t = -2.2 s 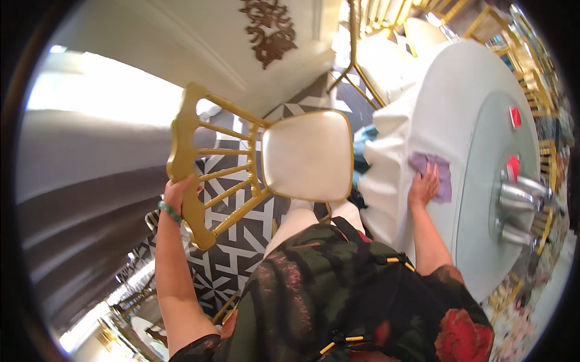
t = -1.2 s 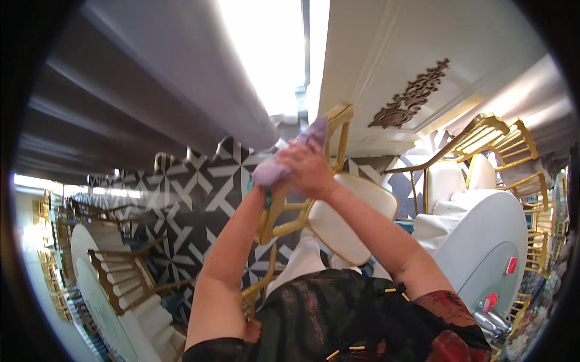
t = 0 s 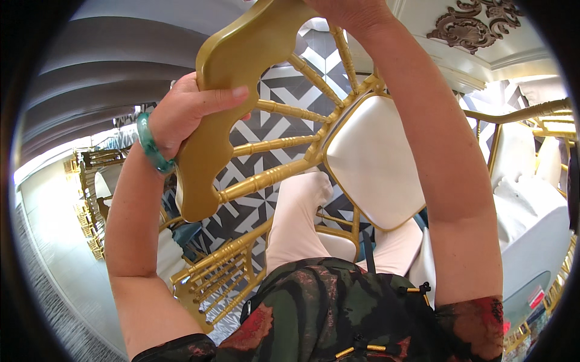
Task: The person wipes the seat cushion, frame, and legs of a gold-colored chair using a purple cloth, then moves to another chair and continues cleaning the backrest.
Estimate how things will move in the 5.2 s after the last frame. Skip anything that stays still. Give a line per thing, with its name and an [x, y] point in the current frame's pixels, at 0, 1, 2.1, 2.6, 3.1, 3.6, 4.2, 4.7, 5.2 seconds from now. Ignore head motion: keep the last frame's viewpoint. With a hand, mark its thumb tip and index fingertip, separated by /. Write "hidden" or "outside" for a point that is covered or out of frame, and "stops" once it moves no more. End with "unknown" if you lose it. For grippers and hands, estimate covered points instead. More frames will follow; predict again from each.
purple cloth: hidden [218, 157] [318, 153] [292, 140] [270, 138] [306, 149] [320, 113] [280, 112] [325, 134]
gold chair with white cushion: [331, 136] [355, 120] [344, 124] stops
left hand: [243, 90]/[248, 83] [170, 104]/[205, 75] [163, 151]/[176, 126] [291, 206]/[295, 197] [283, 224]/[284, 221] [337, 240]/[344, 234] [362, 249]/[375, 240] [365, 292]/[378, 291] [360, 267]/[373, 266]
right hand: outside [221, 180]/[228, 160] [309, 162]/[312, 145] [285, 156]/[290, 145] [262, 157]/[265, 141] [303, 159]/[304, 141] [308, 125]/[309, 114] [266, 127]/[266, 111] [309, 141]/[310, 129]

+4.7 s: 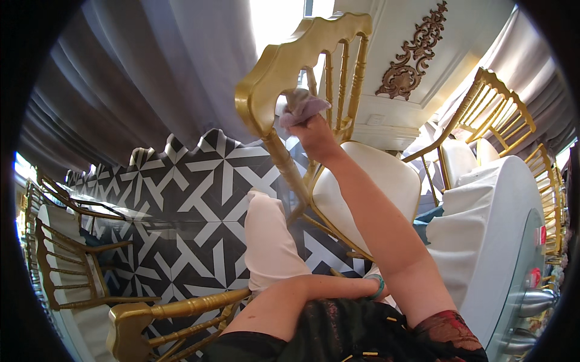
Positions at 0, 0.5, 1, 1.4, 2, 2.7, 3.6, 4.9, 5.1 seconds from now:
purple cloth: [301, 110] [320, 156] [309, 120] [325, 136] [319, 107] [322, 156] [305, 168] [323, 194] [326, 210]
left hand: [404, 316]/[415, 310] [386, 293]/[398, 285] [291, 116]/[278, 97] [288, 122]/[283, 136] [285, 122]/[276, 105] [289, 121]/[274, 98] [289, 118]/[283, 106] [290, 119]/[275, 96] [288, 117]/[275, 95]
right hand: [287, 124]/[286, 114] [307, 165]/[305, 156] [290, 136]/[293, 121] [317, 139]/[319, 138] [307, 117]/[306, 115] [310, 165]/[312, 156] [307, 172]/[305, 170] [316, 213]/[313, 201] [328, 231]/[323, 221]

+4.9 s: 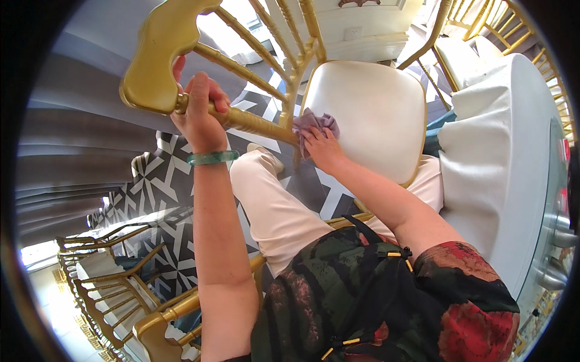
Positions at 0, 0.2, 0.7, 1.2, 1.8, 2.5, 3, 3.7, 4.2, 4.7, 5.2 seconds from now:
purple cloth: [314, 128] [322, 144] [414, 119] [354, 119] [340, 132] [365, 69] [410, 102] [413, 92] [409, 105] [348, 142] [378, 147]
gold chair with white cushion: [301, 101] [302, 108] [299, 105] [304, 101] [306, 91] [324, 46] [335, 62] [340, 66] [317, 64] [303, 99] [300, 108]
left hand: [205, 73]/[189, 57] [203, 72]/[189, 56] [202, 71]/[188, 57] [204, 72]/[190, 56] [199, 76]/[188, 59] [189, 89]/[176, 68] [184, 86]/[176, 67] [185, 87]/[177, 65] [200, 81]/[181, 63] [209, 75]/[198, 59] [209, 78]/[200, 71]
right hand: [313, 150]/[306, 138] [331, 166]/[323, 157] [408, 136]/[412, 124] [343, 142]/[343, 122] [330, 162]/[325, 141] [348, 72]/[353, 62] [401, 120]/[414, 108] [407, 104]/[418, 96] [400, 123]/[411, 109] [350, 166]/[341, 155] [376, 159]/[374, 151]

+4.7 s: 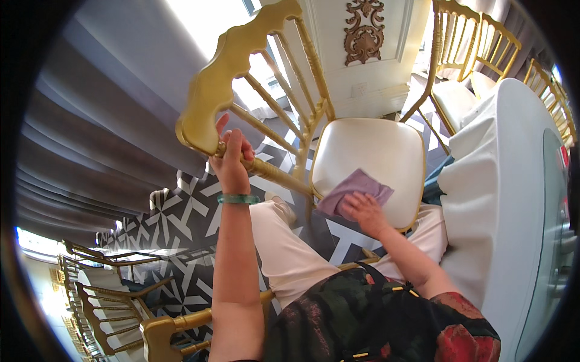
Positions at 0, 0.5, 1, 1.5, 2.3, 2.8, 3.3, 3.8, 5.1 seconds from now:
purple cloth: [353, 193] [380, 195] [281, 210] [235, 217] [261, 125] [298, 147] [273, 157] [314, 162] [265, 96]
gold chair with white cushion: [310, 154] [307, 161] [306, 162] [307, 157] [315, 163] [311, 161] [304, 166] [305, 159] [318, 160]
left hand: [238, 130]/[229, 115] [237, 132]/[229, 125] [280, 204]/[297, 192] [232, 210]/[240, 203] [225, 114]/[244, 123] [288, 123]/[299, 134] [285, 158]/[278, 153] [319, 162]/[313, 159] [241, 103]/[254, 107]
right hand: [355, 214]/[347, 204] [380, 207]/[377, 200] [300, 211]/[290, 204] [202, 163]/[213, 147] [219, 216]/[228, 196] [221, 218]/[231, 199] [223, 221]/[230, 202] [231, 228]/[232, 205] [236, 217]/[239, 196]

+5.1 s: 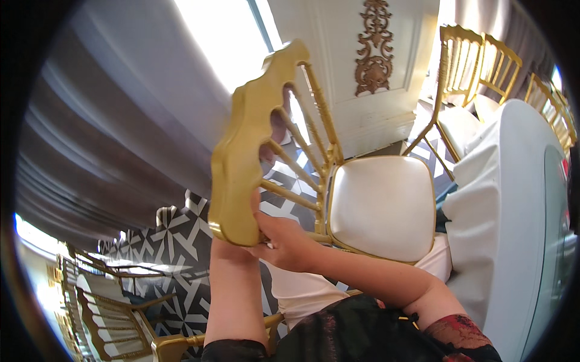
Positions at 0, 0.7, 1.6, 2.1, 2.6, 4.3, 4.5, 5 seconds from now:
purple cloth: [276, 131] [291, 137] [315, 153] [249, 163] [163, 12] [309, 91] [308, 96] [340, 90]
left hand: [253, 137]/[266, 142] [280, 132]/[291, 140] [323, 142]/[330, 154] [240, 146]/[249, 147] outside/[176, 2] [309, 68]/[310, 65] [309, 71]/[310, 70] [343, 63]/[341, 58]
right hand: [250, 249]/[253, 229] [249, 249]/[250, 235] [247, 258]/[249, 243] [249, 252]/[245, 231] [391, 206]/[393, 192] [396, 213]/[398, 199] [396, 213]/[398, 199] [388, 195]/[391, 180]

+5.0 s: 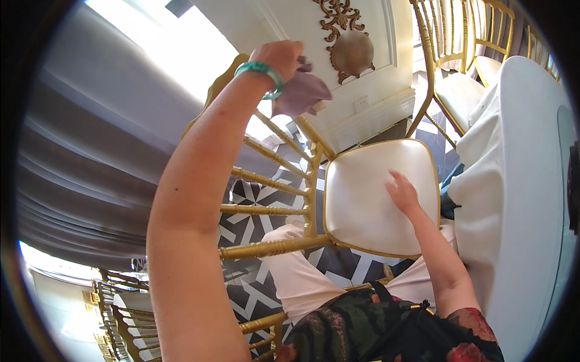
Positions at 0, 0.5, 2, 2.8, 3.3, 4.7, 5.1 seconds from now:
purple cloth: [301, 92] [319, 124] [325, 140] [333, 155] [310, 144] [336, 196] [375, 234]
left hand: [296, 64]/[293, 59] [233, 82]/[222, 61] [238, 96]/[218, 77] [237, 95]/[220, 77] [241, 83]/[243, 77] [228, 86]/[233, 82] [192, 73]/[194, 62]
right hand: [385, 187]/[387, 170] [321, 113]/[317, 107] [318, 124]/[310, 131] [334, 155]/[336, 155] [316, 146]/[312, 140] [348, 211]/[343, 206] [389, 246]/[382, 240]

